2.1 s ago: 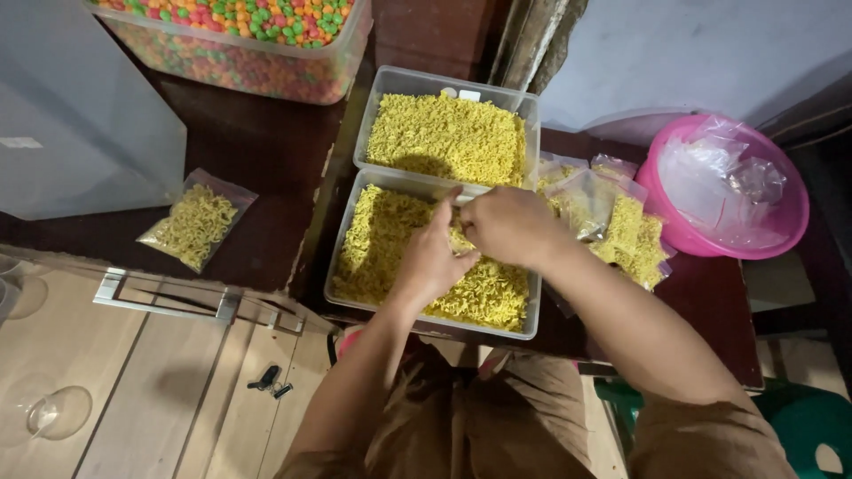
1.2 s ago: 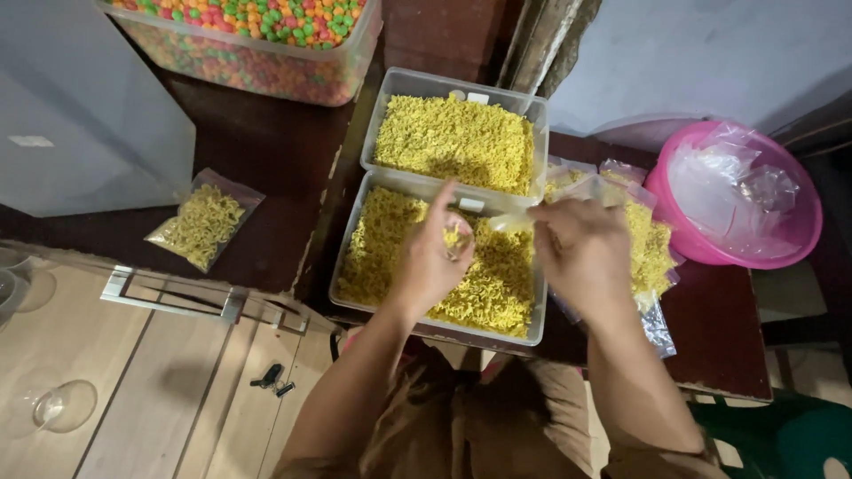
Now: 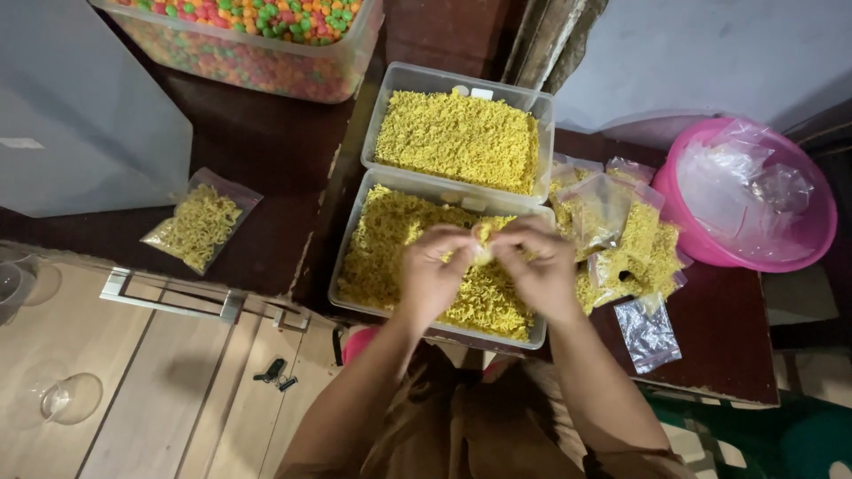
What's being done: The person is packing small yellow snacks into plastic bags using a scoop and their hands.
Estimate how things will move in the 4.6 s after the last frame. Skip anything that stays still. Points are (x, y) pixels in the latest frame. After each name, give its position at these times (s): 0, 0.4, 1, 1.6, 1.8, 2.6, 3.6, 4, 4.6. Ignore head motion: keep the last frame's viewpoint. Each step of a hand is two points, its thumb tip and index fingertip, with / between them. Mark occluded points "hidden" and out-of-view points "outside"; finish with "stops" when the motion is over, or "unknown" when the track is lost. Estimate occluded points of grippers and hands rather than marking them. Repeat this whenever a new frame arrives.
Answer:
small zip bag of yellow snacks: (481, 255) (479, 261) (490, 260) (500, 265) (498, 265) (498, 273) (492, 276) (498, 279) (503, 291)
left hand: (474, 248)/(480, 243) (467, 248)/(470, 237) (481, 248)/(486, 240) (493, 263)/(493, 241) (491, 253)/(494, 249) (496, 256)/(498, 255) (482, 254)/(487, 255) (496, 268)/(499, 264) (506, 266)/(512, 264)
right hand: (495, 241)/(488, 239) (499, 244)/(498, 242) (505, 247)/(504, 246) (515, 248)/(514, 248) (513, 251)/(513, 252) (508, 257)/(504, 255) (508, 261)/(505, 248) (511, 264)/(506, 268) (518, 264)/(512, 273)

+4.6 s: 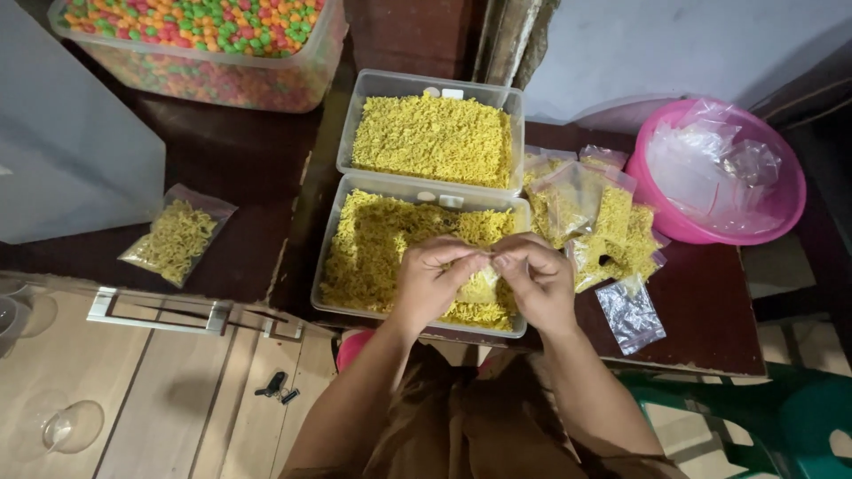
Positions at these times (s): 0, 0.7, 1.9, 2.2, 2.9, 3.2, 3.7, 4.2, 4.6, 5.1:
small zip bag of yellow snacks: (479, 281) (733, 252) (666, 279) stops
small clear zip bag: (630, 315) (630, 315) (480, 241) (440, 260) (434, 250) (453, 258) (440, 268) (417, 243) (375, 238) (400, 239)
small clear zip bag: hidden hidden (627, 345) (610, 351) (612, 304) (627, 310) stops
clear plastic scoop: hidden (453, 239) hidden hidden hidden hidden hidden (446, 238) (454, 240) (432, 255)
left hand: (484, 257)/(489, 255) (439, 225)/(428, 193) (462, 230)/(466, 216) (457, 244)/(445, 237) (436, 244)/(432, 234) (452, 253)/(452, 240) (445, 276)/(451, 241) (431, 255)/(430, 218) (417, 237)/(392, 207) (420, 244)/(407, 212)
right hand: (495, 254)/(490, 264) (722, 241)/(727, 282) (505, 236)/(500, 230) (574, 310)/(575, 307) (609, 307)/(619, 297) (467, 290)/(455, 275) (423, 301)/(436, 287) (454, 237)/(447, 231) (479, 238)/(471, 243) (439, 268)/(437, 274)

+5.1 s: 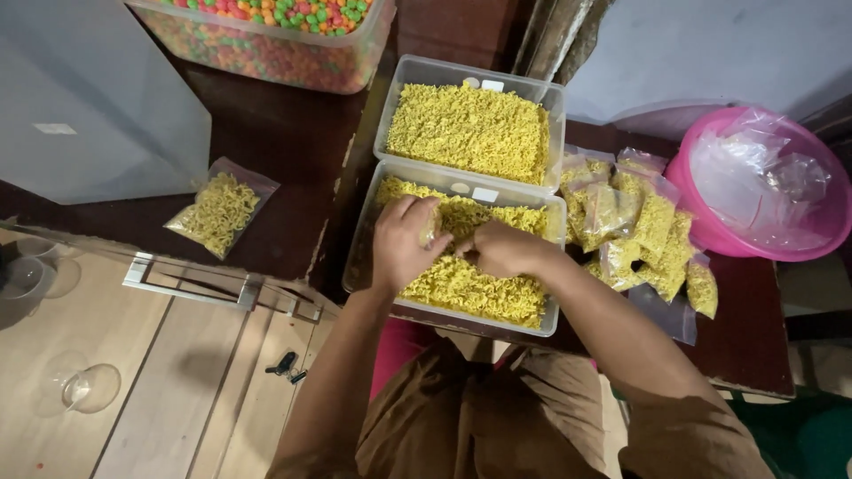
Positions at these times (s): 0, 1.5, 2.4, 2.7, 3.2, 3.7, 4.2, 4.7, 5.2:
small clear zip bag: (430, 229) (451, 229) (458, 240) (462, 239) (452, 232) (425, 227) (445, 253) (479, 244) (474, 241)
clear plastic scoop: (461, 247) (494, 197) (486, 247) (481, 226) (460, 222) (472, 235) (468, 250) (488, 234) (480, 230)
left hand: (448, 236)/(438, 202) (469, 246)/(457, 218) (465, 249)/(464, 222) (469, 252)/(469, 224) (478, 247)/(461, 223) (443, 239)/(434, 185) (436, 269)/(455, 223) (481, 266)/(481, 205) (487, 258)/(471, 187)
right hand: (469, 261)/(465, 267) (520, 198)/(526, 202) (510, 241)/(492, 242) (500, 213)/(487, 215) (470, 228)/(465, 231) (492, 233)/(478, 231) (496, 258)/(481, 255) (502, 228)/(482, 227) (496, 238)/(487, 236)

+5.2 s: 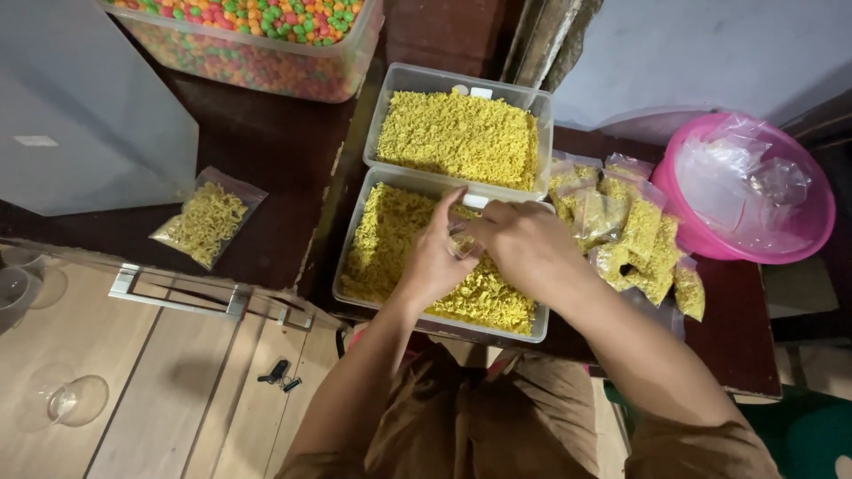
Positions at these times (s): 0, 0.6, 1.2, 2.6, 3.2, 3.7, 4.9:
small clear zip bag: (462, 245) (427, 244) (463, 262) (470, 255) (472, 259) (467, 256) (490, 264)
clear plastic scoop: (467, 234) (462, 253) (479, 248) (476, 243) (484, 253) (496, 253) hidden
left hand: (475, 262)/(458, 192) (432, 259)/(434, 192) (450, 274)/(472, 209) (462, 259)/(473, 198) (465, 258)/(478, 204) (475, 258)/(472, 194) (478, 257)/(475, 274)
right hand: (483, 241)/(474, 240) (492, 275)/(485, 276) (501, 240)/(483, 240) (490, 247)/(474, 254) (501, 253)/(493, 256) (521, 259)/(503, 257) (493, 244)/(503, 267)

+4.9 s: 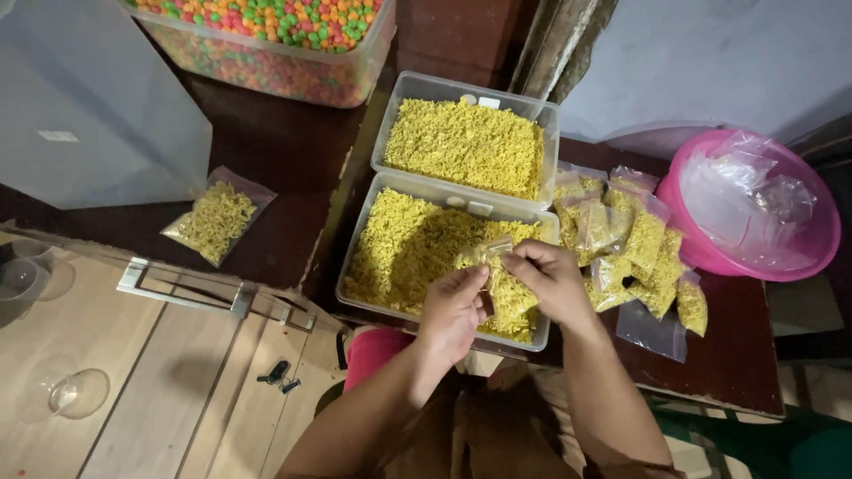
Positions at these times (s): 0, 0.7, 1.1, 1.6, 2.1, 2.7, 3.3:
left hand: (487, 265)/(483, 282) (491, 264)/(493, 274) (481, 269)/(485, 252) (489, 247)/(494, 255) (468, 249)/(476, 248) (495, 276)/(504, 274) (497, 284)/(500, 282)
right hand: (502, 253)/(511, 276) (506, 266)/(508, 277) (516, 265)/(514, 260) (513, 260)/(507, 261) (518, 252)/(512, 253) (507, 281)/(510, 270) (500, 285)/(503, 284)

